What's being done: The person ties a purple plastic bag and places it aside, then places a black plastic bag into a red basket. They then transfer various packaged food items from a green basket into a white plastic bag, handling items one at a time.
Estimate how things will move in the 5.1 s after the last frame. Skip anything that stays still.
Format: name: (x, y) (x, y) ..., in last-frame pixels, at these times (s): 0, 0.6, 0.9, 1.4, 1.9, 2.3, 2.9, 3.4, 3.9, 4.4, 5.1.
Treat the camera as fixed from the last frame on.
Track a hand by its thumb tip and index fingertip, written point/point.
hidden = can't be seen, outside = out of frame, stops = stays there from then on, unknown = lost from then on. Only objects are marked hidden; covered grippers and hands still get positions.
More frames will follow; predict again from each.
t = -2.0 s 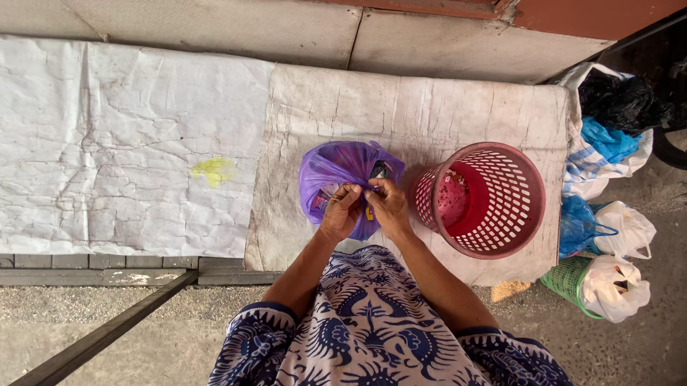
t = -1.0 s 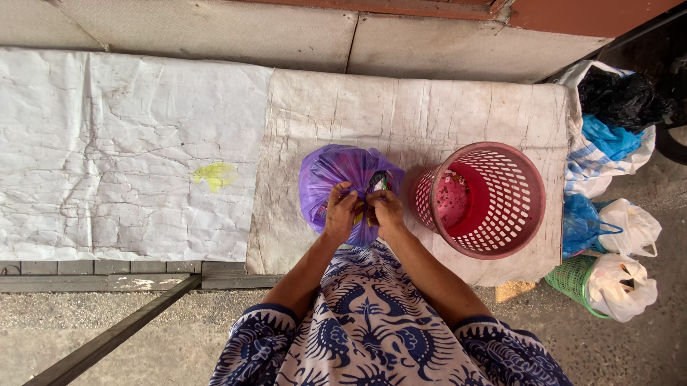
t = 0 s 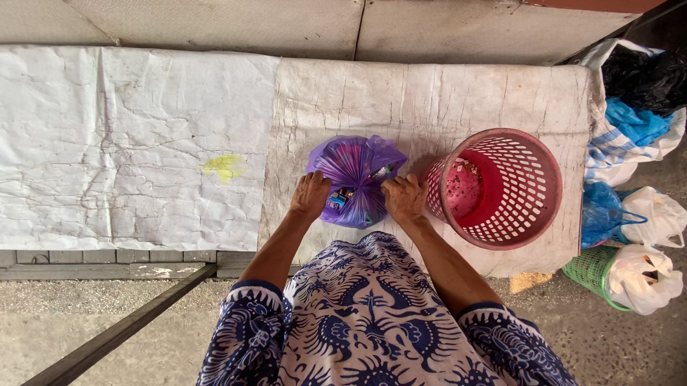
purple plastic bag: (355, 180) (354, 182) (363, 187) (356, 184) (357, 183) (354, 184) (355, 186) (355, 192) (341, 192) (344, 186) (407, 232)
left hand: (323, 190)/(325, 187) (352, 209)/(360, 211) (364, 201)/(370, 201) (363, 189)/(367, 188) (354, 187)/(359, 184) (361, 201)/(362, 175) (360, 197)/(361, 182) (337, 178)/(324, 173) (311, 168)/(314, 168) (334, 171)/(333, 175) (431, 242)/(428, 243)
right hand: (385, 189)/(386, 190) (386, 173)/(386, 172) (372, 184)/(373, 183) (371, 190)/(373, 190) (374, 191)/(375, 187) (372, 193)/(371, 190) (374, 195)/(375, 193) (398, 186)/(398, 186) (408, 196)/(392, 200) (436, 199)/(416, 201) (537, 300)/(505, 284)

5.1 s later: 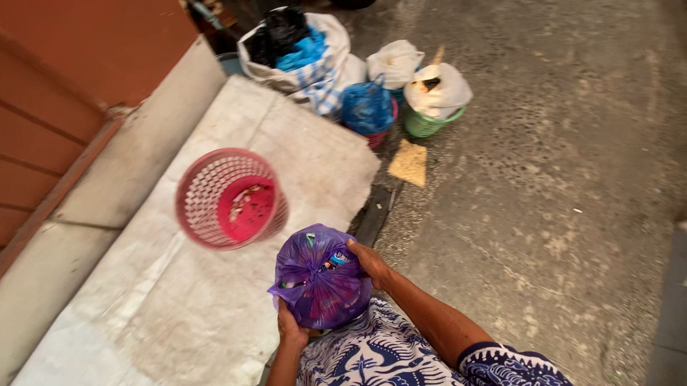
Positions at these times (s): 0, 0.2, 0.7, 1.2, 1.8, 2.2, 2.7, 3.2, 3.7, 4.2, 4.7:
purple plastic bag: (321, 277) (339, 262) (374, 213) (382, 176) (373, 183) (389, 89) (390, 53) stops
left hand: (277, 294)/(292, 289) (300, 277)/(314, 273) (337, 207)/(352, 207) (352, 143)/(358, 151) (369, 129)/(367, 145) (395, 29)/(379, 40) (369, 115)/(367, 126) (343, 127)/(342, 131) (328, 104)/(328, 113) (326, 84)/(325, 90) (324, 88)/(322, 97)
right hand: (349, 241)/(342, 250) (385, 237)/(371, 244) (439, 196)/(423, 198) (452, 133)/(435, 139) (452, 113)/(436, 126) (488, 34)/(471, 47) (431, 95)/(424, 104) (387, 106)/(379, 120) (357, 70)/(351, 86) (331, 78)/(327, 70) (331, 77)/(327, 71)

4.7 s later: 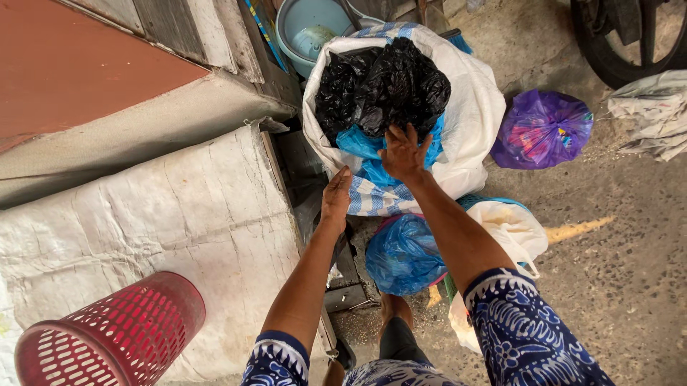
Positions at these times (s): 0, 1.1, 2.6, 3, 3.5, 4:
black plastic bag: (403, 91) (296, 259) outside outside (81, 380) (116, 336)
left hand: (349, 174)/(348, 170) (229, 283)/(237, 260) outside outside outside (59, 338)/(50, 317)
right hand: (381, 155)/(388, 134) (356, 271)/(365, 254) outside outside outside (109, 359)/(121, 340)

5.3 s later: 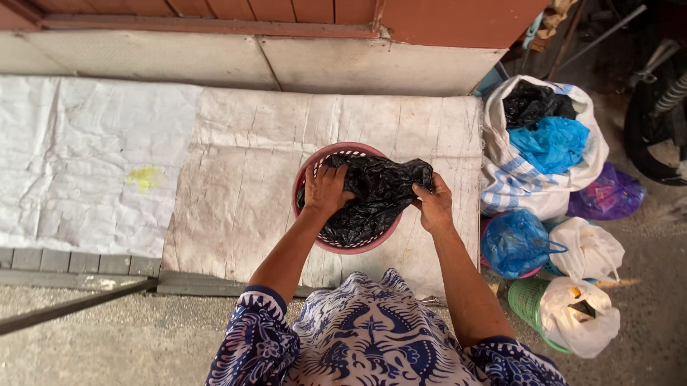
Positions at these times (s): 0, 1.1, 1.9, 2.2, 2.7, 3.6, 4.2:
black plastic bag: (363, 196) (360, 192) (355, 183) (356, 184) (354, 194) stops
left hand: (348, 193)/(344, 167) (313, 147)/(314, 150) (314, 200)/(329, 192) (302, 222)/(305, 222) (323, 227)/(311, 229) (303, 247)/(292, 246) (285, 205)/(288, 213)
right hand: (414, 185)/(418, 175) (421, 191)/(420, 182) (407, 195)/(407, 190) (419, 219)/(419, 213) (405, 246)/(404, 243) (409, 236)/(406, 233) (427, 188)/(420, 193)

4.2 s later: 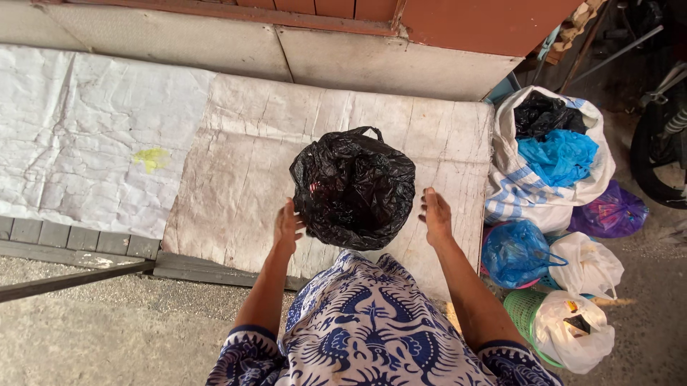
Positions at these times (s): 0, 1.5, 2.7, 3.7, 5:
black plastic bag: (353, 189) (370, 192) stops
left hand: (288, 198)/(289, 205) (317, 157)/(309, 143) (318, 161)/(311, 147) (317, 164)/(310, 155) (318, 160)/(310, 149)
right hand: (430, 189)/(422, 193) (354, 197)/(369, 175) (333, 211)/(339, 187) (351, 212)/(348, 178) (337, 205)/(336, 188)

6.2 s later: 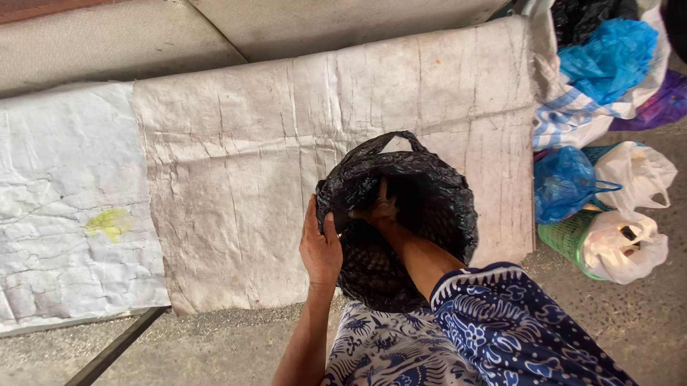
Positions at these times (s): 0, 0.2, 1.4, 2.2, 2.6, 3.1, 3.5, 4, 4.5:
black plastic bag: (397, 223) (400, 220) (381, 228) (362, 217) (363, 205) (368, 213) (363, 204) (361, 235) (373, 241)
left hand: (329, 213)/(312, 195) (331, 212)/(313, 193) (321, 259)/(297, 241) (297, 252)/(285, 231) (287, 253)/(276, 229) (295, 256)/(286, 233) (292, 253)/(281, 230) (294, 263)/(279, 239) (315, 298)/(299, 278)
right hand: (350, 217)/(389, 176) (349, 207)/(387, 167) (446, 222)/(451, 207) (357, 238)/(345, 207) (329, 202)/(329, 171) (338, 224)/(324, 187) (331, 209)/(323, 172) (344, 196)/(349, 155) (462, 231)/(470, 200)

